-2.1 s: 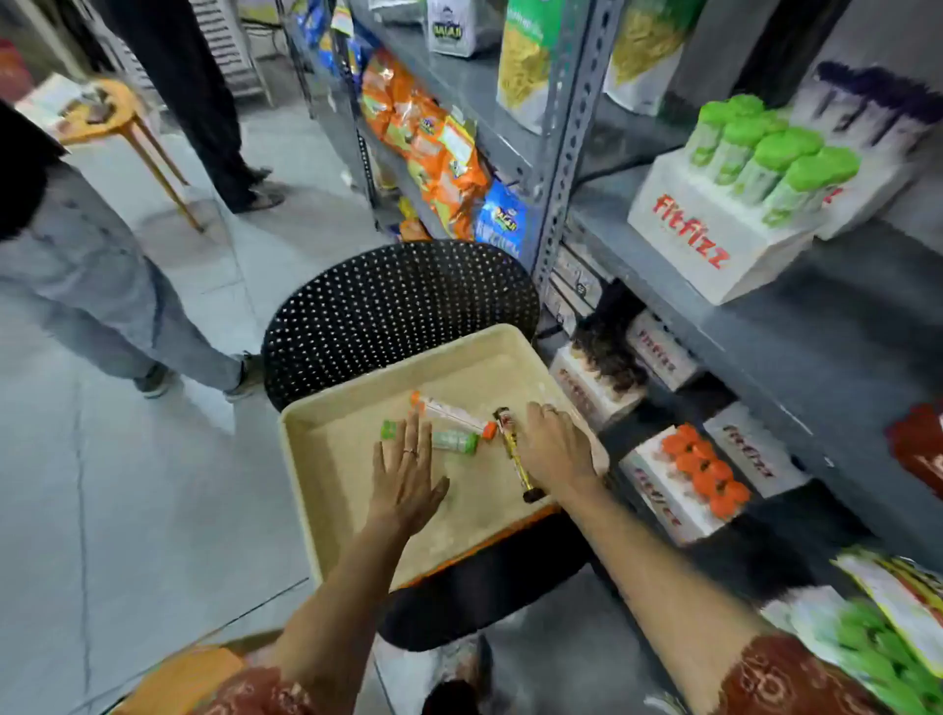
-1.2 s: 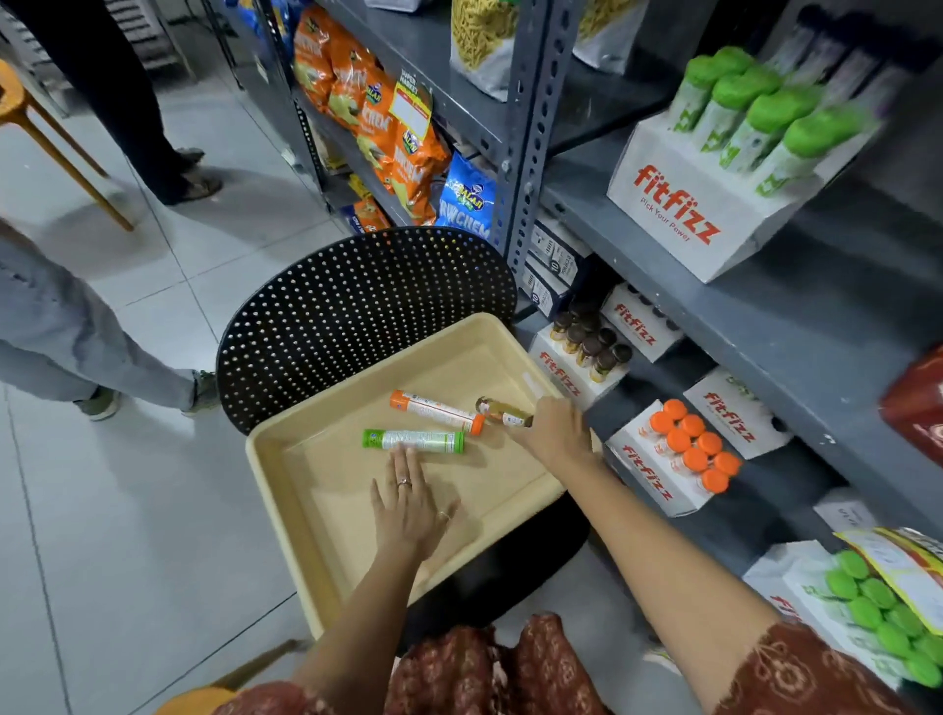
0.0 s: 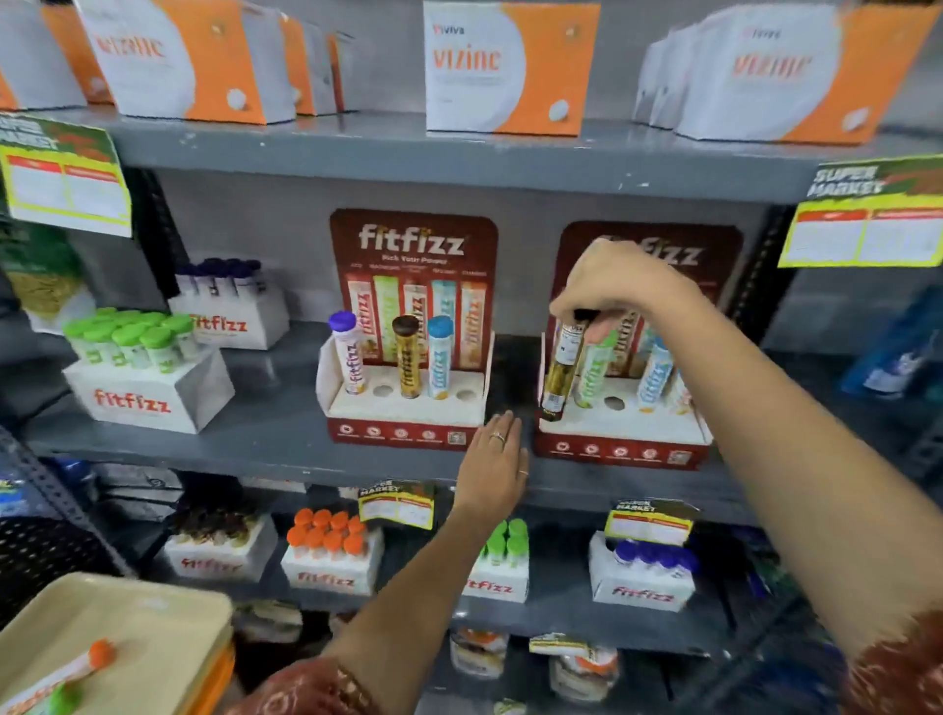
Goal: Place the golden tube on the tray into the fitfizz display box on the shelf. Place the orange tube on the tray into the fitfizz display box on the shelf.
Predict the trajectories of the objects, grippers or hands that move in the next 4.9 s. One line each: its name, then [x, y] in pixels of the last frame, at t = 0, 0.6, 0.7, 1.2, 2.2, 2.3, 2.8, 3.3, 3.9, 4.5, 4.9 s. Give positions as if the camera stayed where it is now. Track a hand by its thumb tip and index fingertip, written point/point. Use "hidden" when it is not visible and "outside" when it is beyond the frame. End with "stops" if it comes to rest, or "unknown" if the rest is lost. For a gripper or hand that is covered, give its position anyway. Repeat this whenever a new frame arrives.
golden tube with dark cap: [563, 364] [608, 335] [606, 330] [638, 345] [628, 361] stops
white tube with orange cap: [56, 680] [56, 680] [56, 680] [56, 680] [56, 680] [56, 680] [56, 680] [56, 680] [56, 680] [34, 694] [38, 665]
left hand: [525, 448]/[516, 422] [553, 451]/[521, 413] [553, 451]/[521, 413] [554, 453]/[522, 414] [554, 453]/[522, 414] [554, 453]/[522, 414] [549, 451]/[522, 417] [360, 511]/[355, 510] outside outside outside
right hand: [567, 320]/[570, 319] [582, 292]/[605, 287] [582, 287]/[611, 285] [631, 307]/[653, 290] [622, 339]/[637, 306] [621, 339]/[638, 306] [634, 345]/[633, 320] [417, 338]/[410, 327] [119, 571]/[111, 567] [96, 658]/[92, 644] [75, 644]/[84, 627]

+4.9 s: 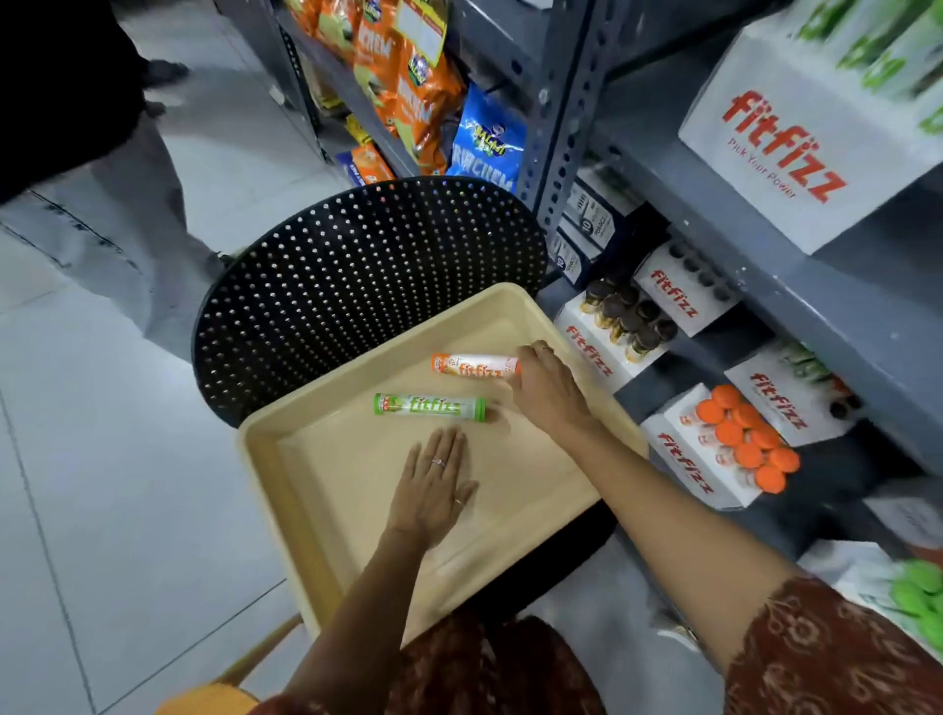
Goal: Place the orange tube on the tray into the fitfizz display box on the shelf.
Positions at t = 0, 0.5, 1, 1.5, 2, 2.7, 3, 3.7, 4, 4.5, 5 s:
white tube with orange cap: [485, 366] [775, 341] hidden hidden hidden outside outside outside outside outside outside
left hand: [473, 472]/[455, 455] [618, 431]/[594, 410] outside outside outside outside outside outside outside outside outside/[926, 405]
right hand: [513, 371]/[519, 356] [825, 285]/[797, 280] unknown

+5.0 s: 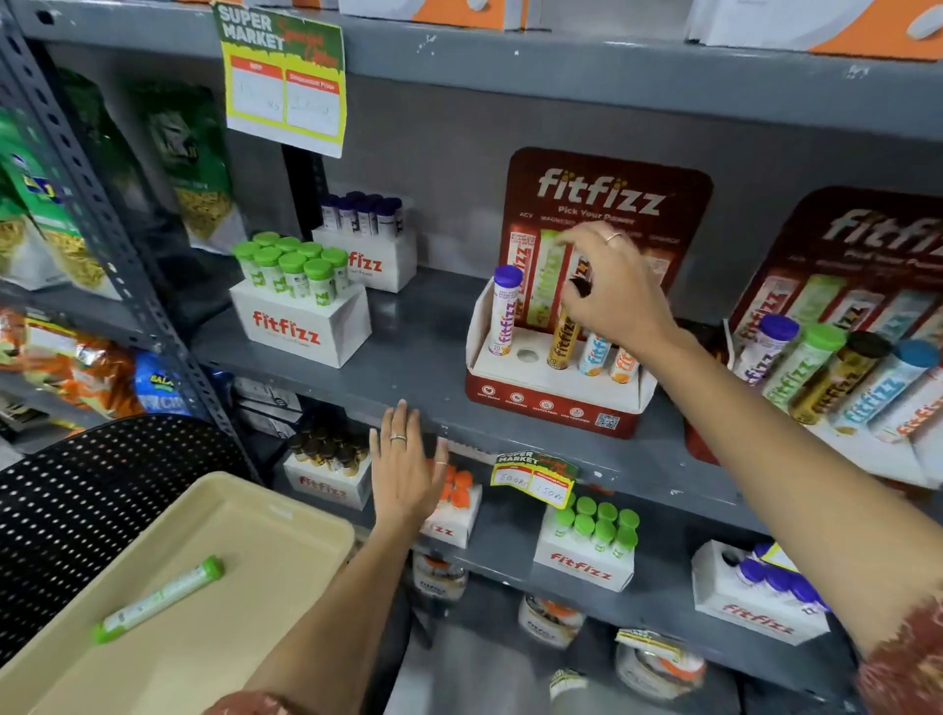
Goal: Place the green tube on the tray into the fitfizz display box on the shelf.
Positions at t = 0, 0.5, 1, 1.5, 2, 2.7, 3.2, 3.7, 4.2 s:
white tube with green cap: [158, 600] [158, 600] [148, 597] [145, 589] [249, 407] [505, 277] [525, 276] [538, 287] [531, 306]
left hand: [442, 434]/[414, 412] [218, 640]/[203, 615] [182, 664]/[157, 654] [179, 673]/[150, 659] [247, 519]/[243, 515] [454, 391]/[438, 370] [462, 391]/[442, 364] stops
right hand: [573, 282]/[563, 238] [274, 470]/[270, 475] [209, 569]/[196, 553] [189, 565]/[194, 549] [241, 388]/[249, 374] [508, 246]/[510, 246] [526, 234]/[519, 212] [532, 274]/[527, 231] [531, 289]/[527, 247]

